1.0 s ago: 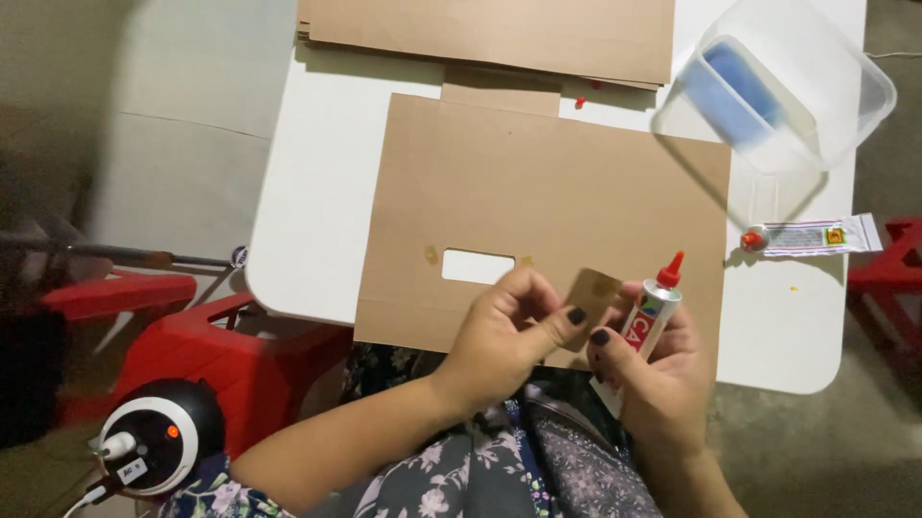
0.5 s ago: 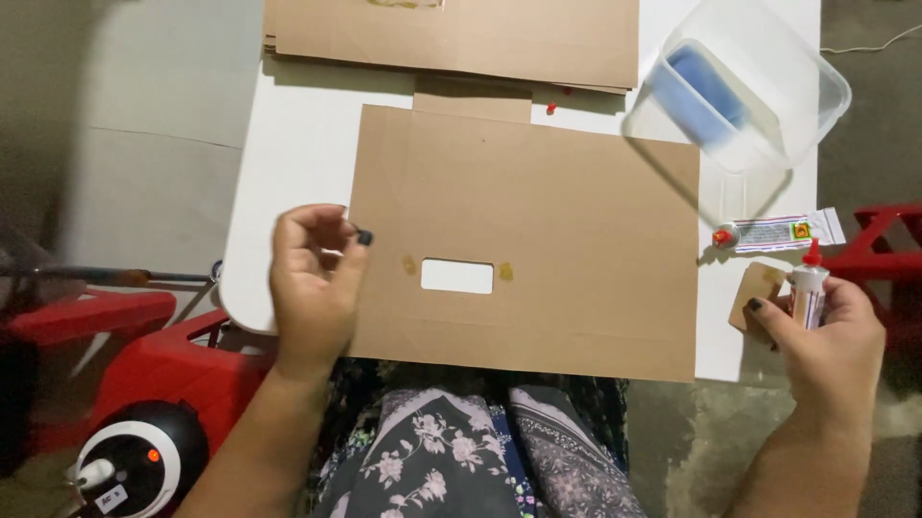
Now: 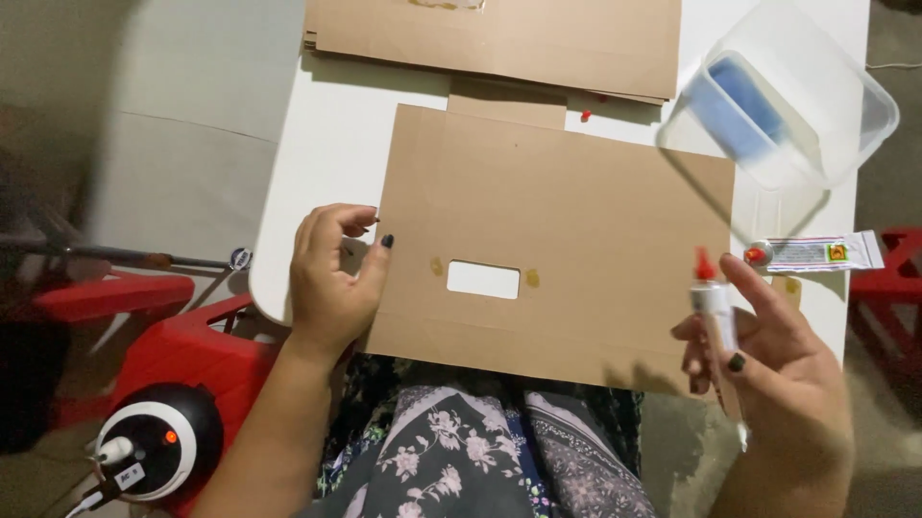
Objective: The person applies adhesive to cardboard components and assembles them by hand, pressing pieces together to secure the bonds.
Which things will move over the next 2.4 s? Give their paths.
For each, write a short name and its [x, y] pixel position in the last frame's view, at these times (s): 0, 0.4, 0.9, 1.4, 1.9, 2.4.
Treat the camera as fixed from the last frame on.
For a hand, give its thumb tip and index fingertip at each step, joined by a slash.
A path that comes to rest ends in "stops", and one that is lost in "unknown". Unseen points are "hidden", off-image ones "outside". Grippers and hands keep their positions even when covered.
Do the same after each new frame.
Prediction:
white Castol glue tube with red nozzle: [717, 342] [709, 297] [553, 230] [496, 220] [484, 232] [487, 222]
left hand: [377, 244]/[370, 218] [394, 246]/[395, 223] [399, 238]/[396, 224] stops
right hand: [722, 362]/[728, 260] [698, 328]/[663, 265] [500, 246]/[511, 218] [444, 232]/[464, 219] [439, 247]/[450, 235] [433, 234]/[448, 228]

